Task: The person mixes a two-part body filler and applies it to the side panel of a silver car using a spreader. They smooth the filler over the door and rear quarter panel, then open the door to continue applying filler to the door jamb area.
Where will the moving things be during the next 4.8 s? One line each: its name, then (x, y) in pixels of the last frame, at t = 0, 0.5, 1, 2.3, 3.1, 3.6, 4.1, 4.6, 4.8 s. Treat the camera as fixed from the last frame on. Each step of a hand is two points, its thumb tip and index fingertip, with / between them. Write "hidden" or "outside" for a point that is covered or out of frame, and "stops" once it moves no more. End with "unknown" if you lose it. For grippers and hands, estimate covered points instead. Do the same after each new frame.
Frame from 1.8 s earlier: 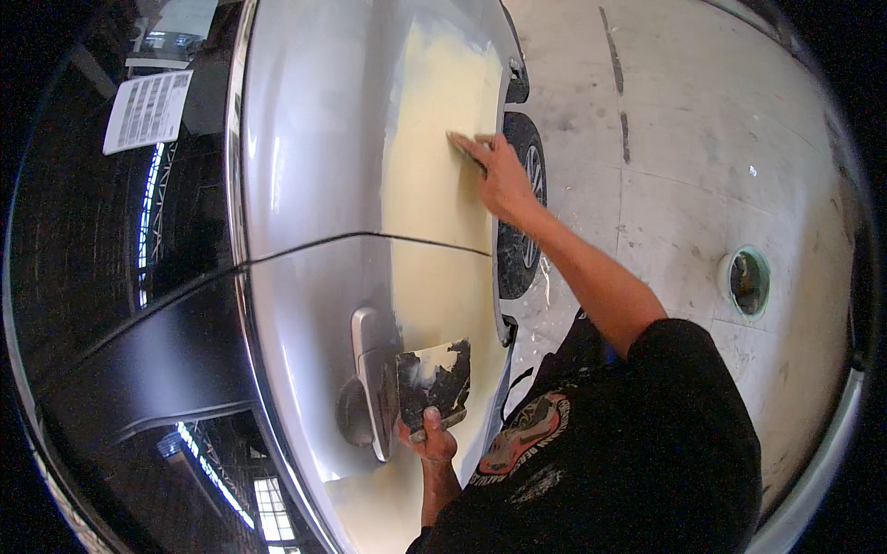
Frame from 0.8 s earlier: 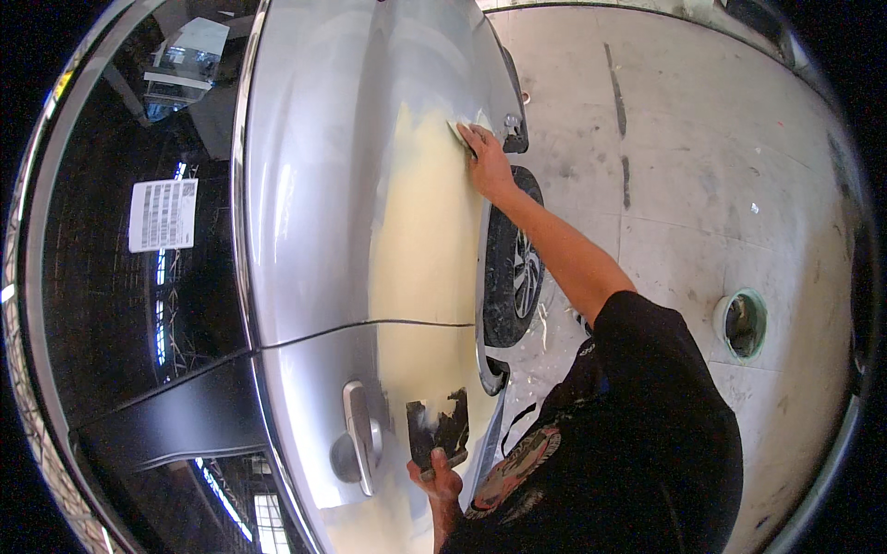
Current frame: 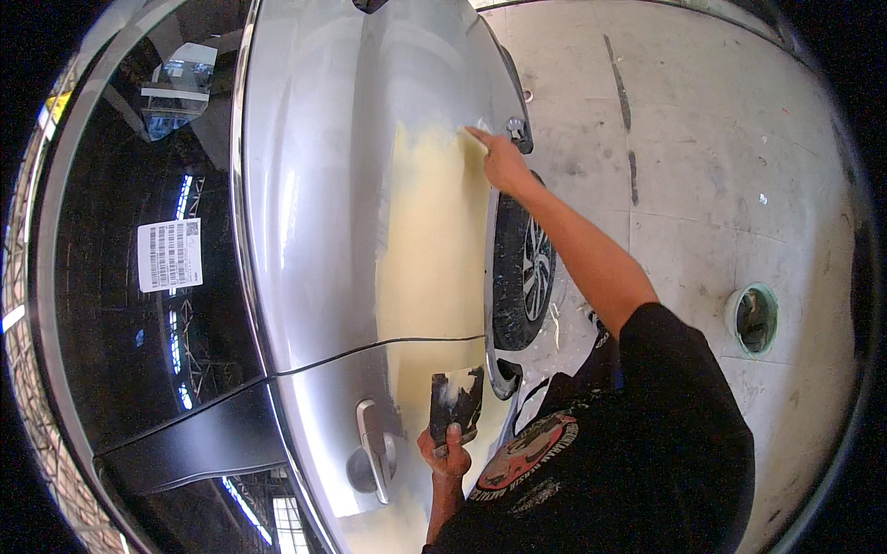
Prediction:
small filler-coated spreader: (477, 137) (463, 181) (463, 309) (466, 156) (476, 355) (490, 133) (467, 188) (476, 314) (488, 373)
wide dark metal scraper with filler: (456, 406) (451, 420) (441, 442) (447, 414) (455, 409) (447, 399) (450, 407) (451, 407) (459, 397)
left hand: (450, 427)/(454, 421) (446, 439)/(449, 433) (436, 459)/(435, 447) (430, 431)/(422, 410) (437, 422)/(436, 402) (429, 415)/(418, 394) (433, 422)/(427, 402) (434, 418)/(427, 398) (443, 411)/(442, 391)
right hand: (485, 159)/(463, 131) (483, 195)/(453, 170) (479, 331)/(452, 307) (480, 175)/(452, 149) (488, 371)/(463, 356) (506, 151)/(480, 130) (486, 197)/(458, 176) (492, 335)/(469, 310) (494, 382)/(473, 366)

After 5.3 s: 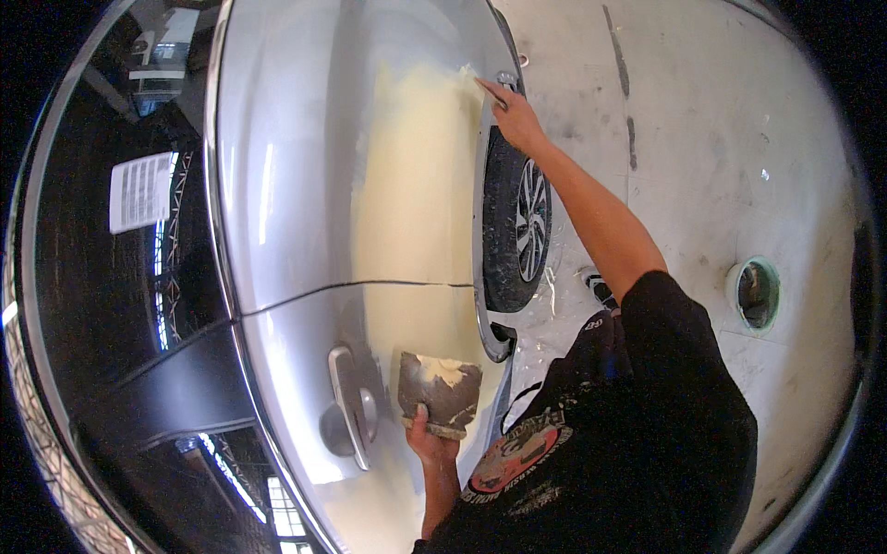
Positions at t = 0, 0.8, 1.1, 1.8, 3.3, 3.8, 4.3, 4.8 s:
small filler-coated spreader: (491, 91) (471, 299) (504, 359) (433, 281) (480, 290) (500, 349) (459, 284) (540, 396)
wide dark metal scraper with filler: (438, 393) (439, 388) (453, 383) (452, 409) (495, 416) (517, 391) (510, 429) (532, 424)
left hand: (419, 406)/(414, 384) (420, 400)/(425, 378) (432, 396)/(431, 372) (440, 425)/(432, 404) (474, 433)/(474, 408) (493, 410)/(494, 381) (493, 450)/(486, 422) (523, 446)/(510, 423)
right hand: (493, 104)/(478, 78) (489, 318)/(466, 300) (506, 368)/(480, 356) (449, 288)/(444, 274) (493, 296)/(486, 285) (521, 347)/(507, 338) (469, 285)/(466, 275) (566, 398)/(540, 389)

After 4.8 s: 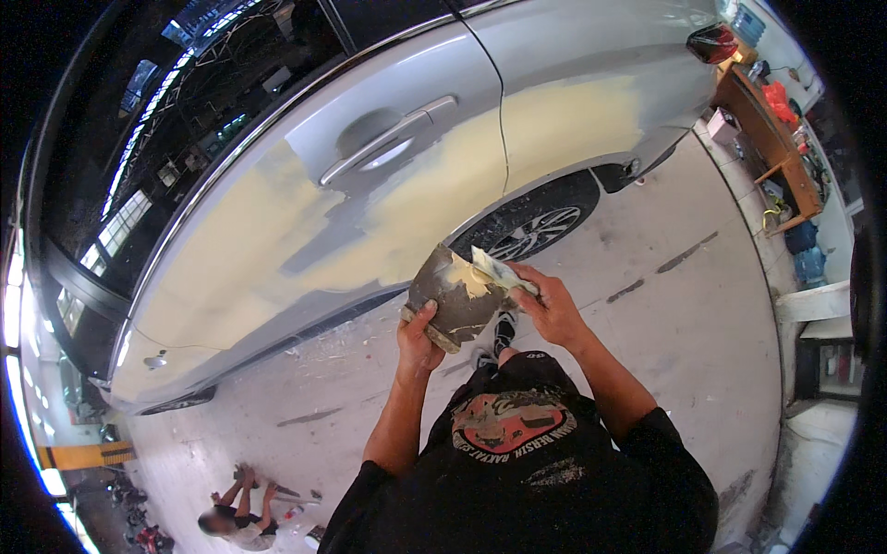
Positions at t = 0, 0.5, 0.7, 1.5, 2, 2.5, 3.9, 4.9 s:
small filler-coated spreader: (500, 273) (563, 276) (601, 253) (522, 178) (521, 226) (575, 225) (635, 243) (519, 285)
wide dark metal scraper with filler: (453, 296) (517, 283) (563, 294) (487, 326) (477, 309) (518, 221) (599, 246) (481, 294)
silver rear car door: (284, 145) (284, 145) (284, 145) (284, 145) (284, 145) (284, 145) (321, 478) (295, 429)
left hand: (432, 303)/(437, 281) (523, 298)/(509, 268) (559, 299)/(552, 277) (475, 340)/(466, 328) (462, 319)/(458, 305) (500, 240)/(499, 231) (416, 552)/(391, 552) (514, 432)/(507, 426)
right hand: (514, 291)/(504, 270) (589, 268)/(580, 252) (613, 274)/(608, 245) (527, 176)/(524, 162) (534, 234)/(528, 221) (564, 243)/(560, 219) (628, 258)/(612, 244) (510, 300)/(500, 288)

